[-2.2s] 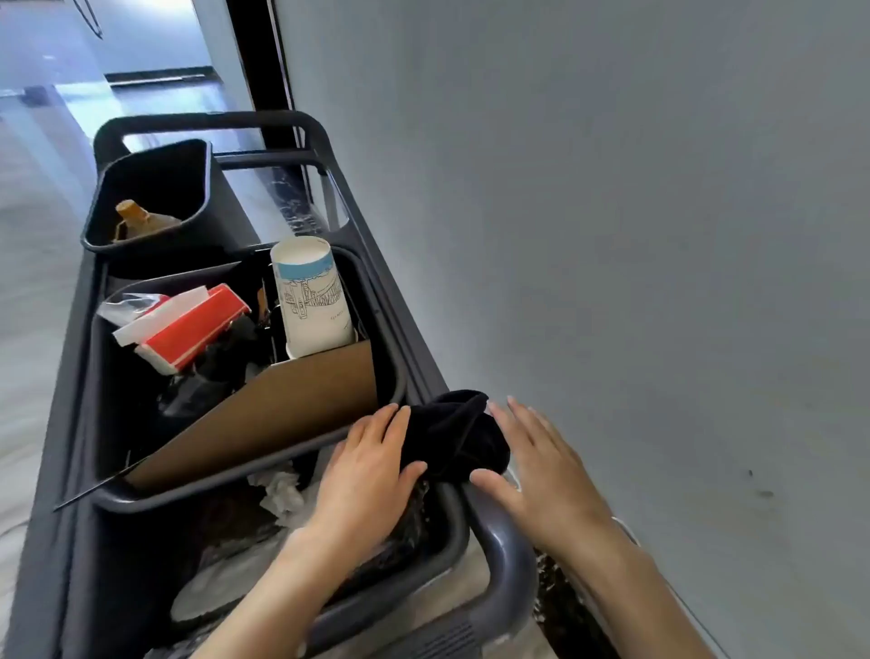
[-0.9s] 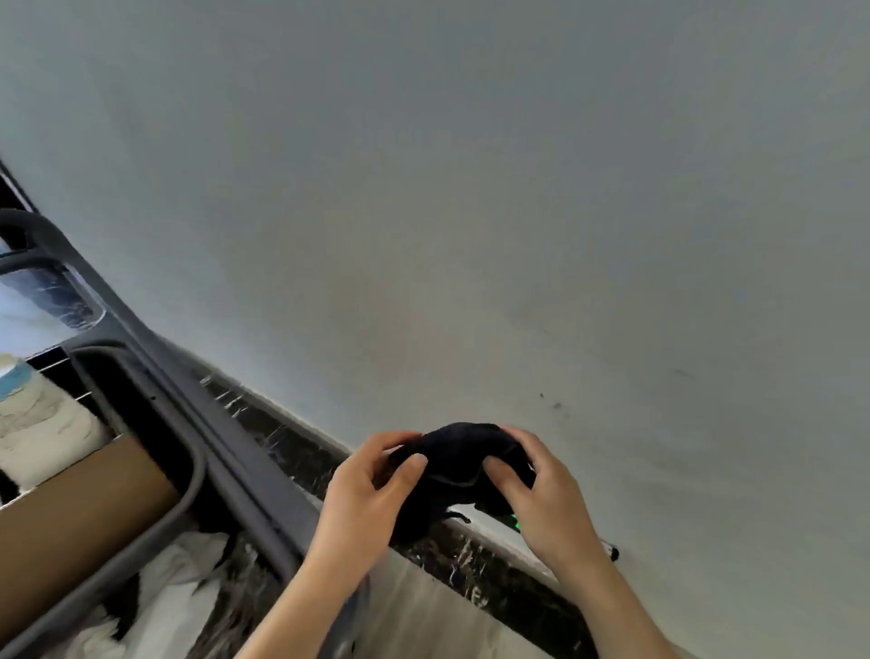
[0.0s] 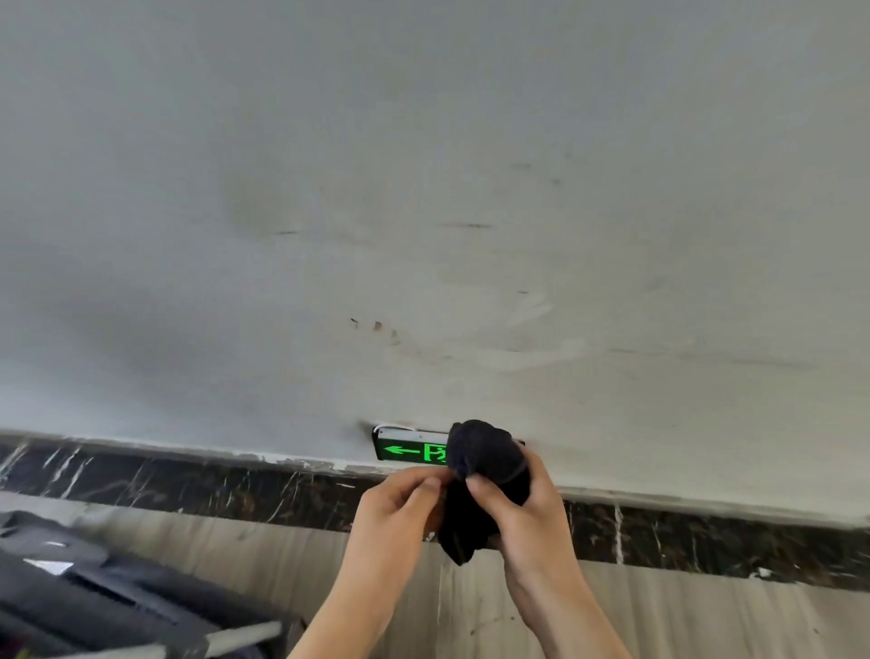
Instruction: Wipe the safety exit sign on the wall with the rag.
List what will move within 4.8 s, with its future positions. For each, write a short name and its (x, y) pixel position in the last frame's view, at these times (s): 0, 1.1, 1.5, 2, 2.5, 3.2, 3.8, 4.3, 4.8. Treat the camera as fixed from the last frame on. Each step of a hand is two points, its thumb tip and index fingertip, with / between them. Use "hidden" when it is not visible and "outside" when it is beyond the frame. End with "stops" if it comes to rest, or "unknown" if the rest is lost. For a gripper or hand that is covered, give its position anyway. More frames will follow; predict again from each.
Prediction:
black rag: (483, 482) (460, 482) (441, 464) (379, 443) (390, 445) (480, 451) (503, 492) (535, 469) (525, 459)
left hand: (427, 486)/(464, 482) (441, 371)/(463, 356) stops
right hand: (466, 480)/(482, 444) (452, 491)/(469, 458) (428, 471)/(439, 448) (385, 464)/(381, 435) (401, 465)/(402, 437) (485, 469)/(495, 443) (507, 497)/(511, 481) (535, 465)/(547, 455) (523, 459)/(533, 440)

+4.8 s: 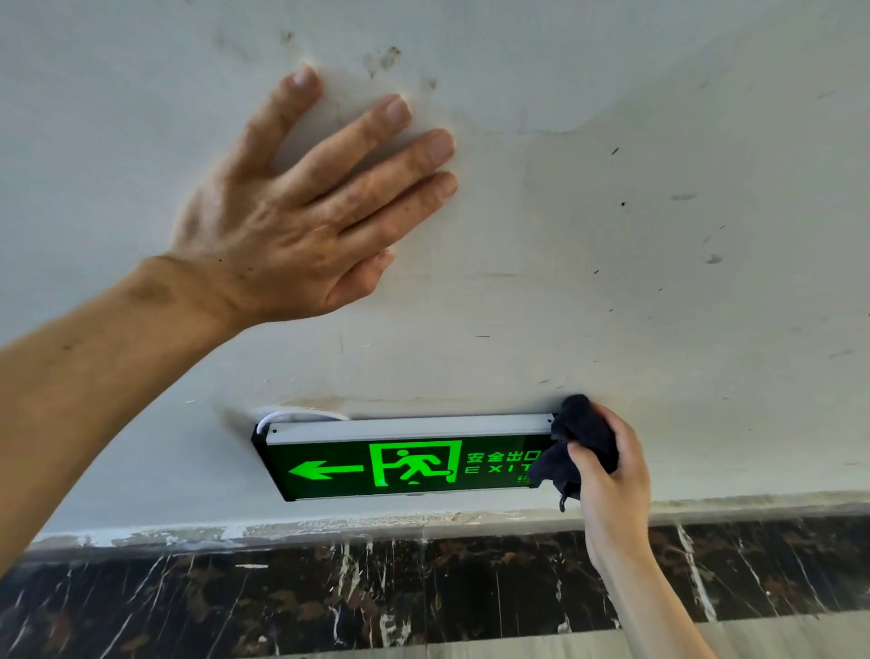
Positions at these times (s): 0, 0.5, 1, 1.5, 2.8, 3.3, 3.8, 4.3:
black rag: (574, 446) (548, 489) (539, 537) (522, 518) (331, 534) (392, 517) (465, 497) (539, 477)
right hand: (571, 446)/(584, 405) (552, 471)/(554, 446) (543, 521)/(536, 504) (529, 506)/(529, 482) (347, 518)/(350, 501) unknown

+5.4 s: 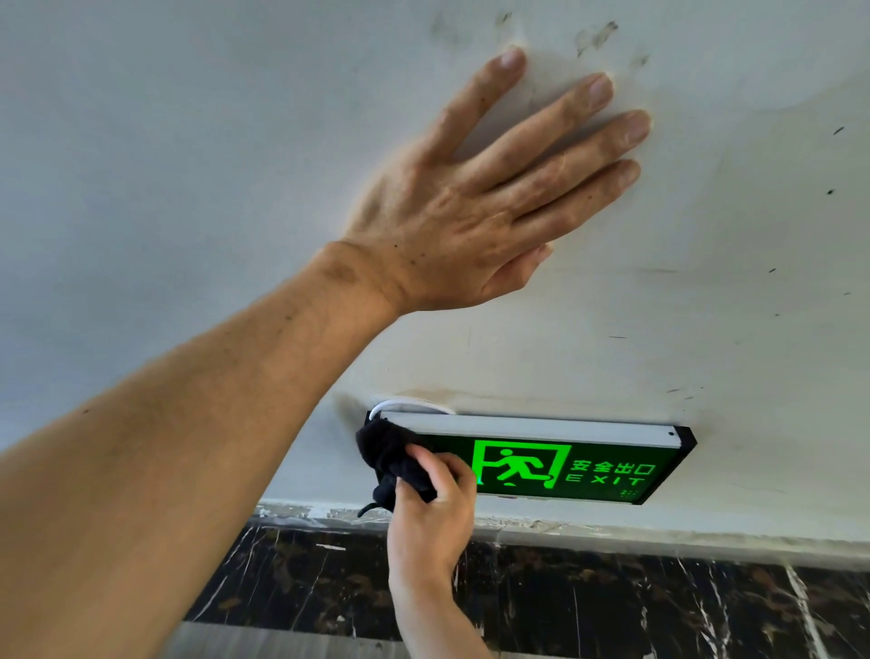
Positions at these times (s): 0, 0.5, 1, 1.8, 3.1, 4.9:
black rag: (391, 462) (438, 507) (662, 515) (487, 490) (628, 524) hidden
right hand: (400, 474)/(400, 447) (459, 516)/(472, 479) (666, 502)/(695, 487) (485, 474)/(503, 457) (618, 511)/(640, 494) unknown

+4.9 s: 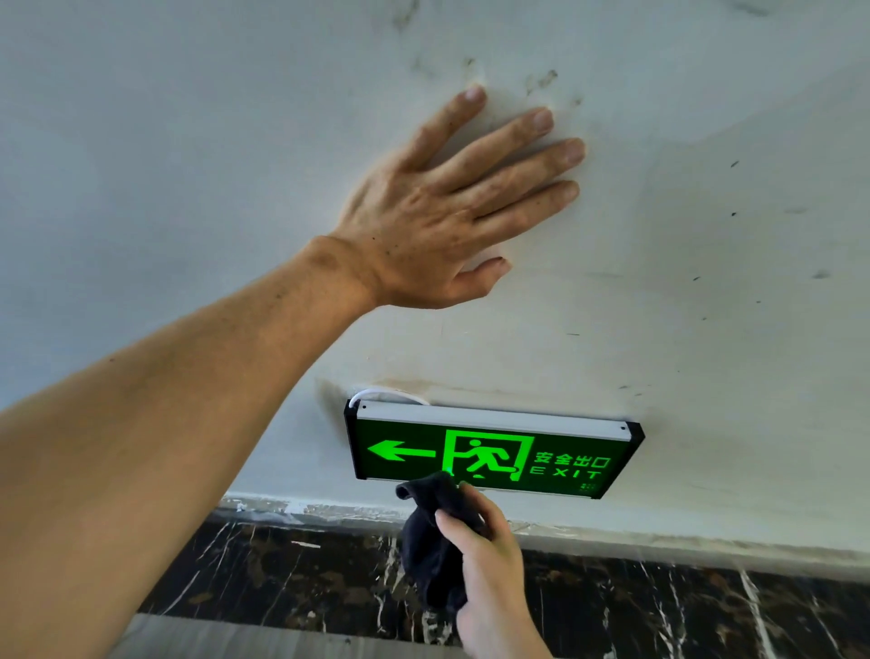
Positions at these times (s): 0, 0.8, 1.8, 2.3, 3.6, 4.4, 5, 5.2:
black rag: hidden (523, 557) (325, 491) (326, 410) (352, 501) (428, 528) (492, 511) (518, 495)

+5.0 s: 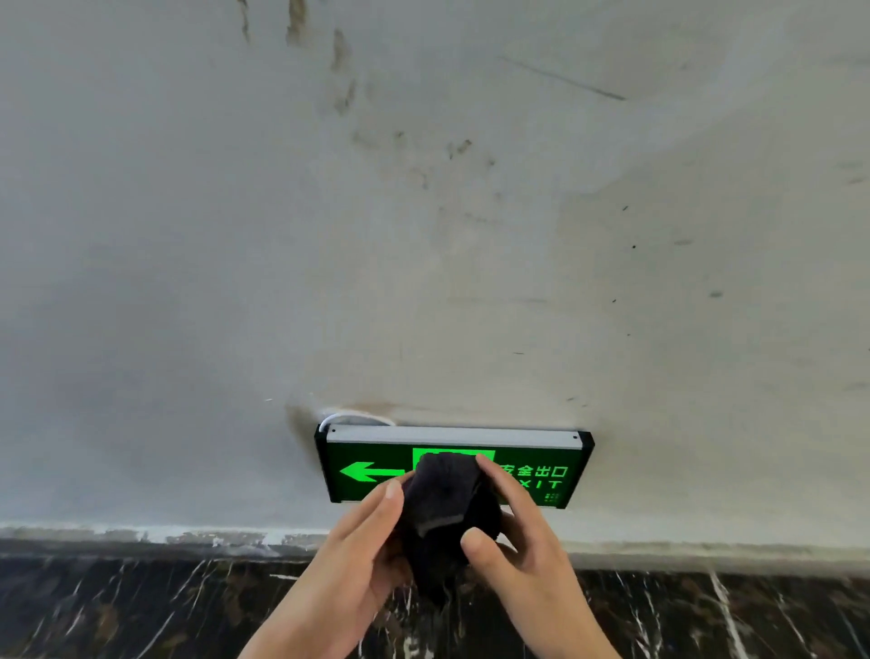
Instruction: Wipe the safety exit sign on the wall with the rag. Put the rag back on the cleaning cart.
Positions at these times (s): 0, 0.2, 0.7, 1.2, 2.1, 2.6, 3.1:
black rag: (446, 519) (464, 500) (548, 7) hidden hidden hidden hidden
left hand: (404, 497)/(437, 479) (445, 505)/(451, 484) outside/(450, 74) unknown
right hand: (456, 537)/(470, 459) (475, 507)/(490, 432) (641, 26)/outside unknown

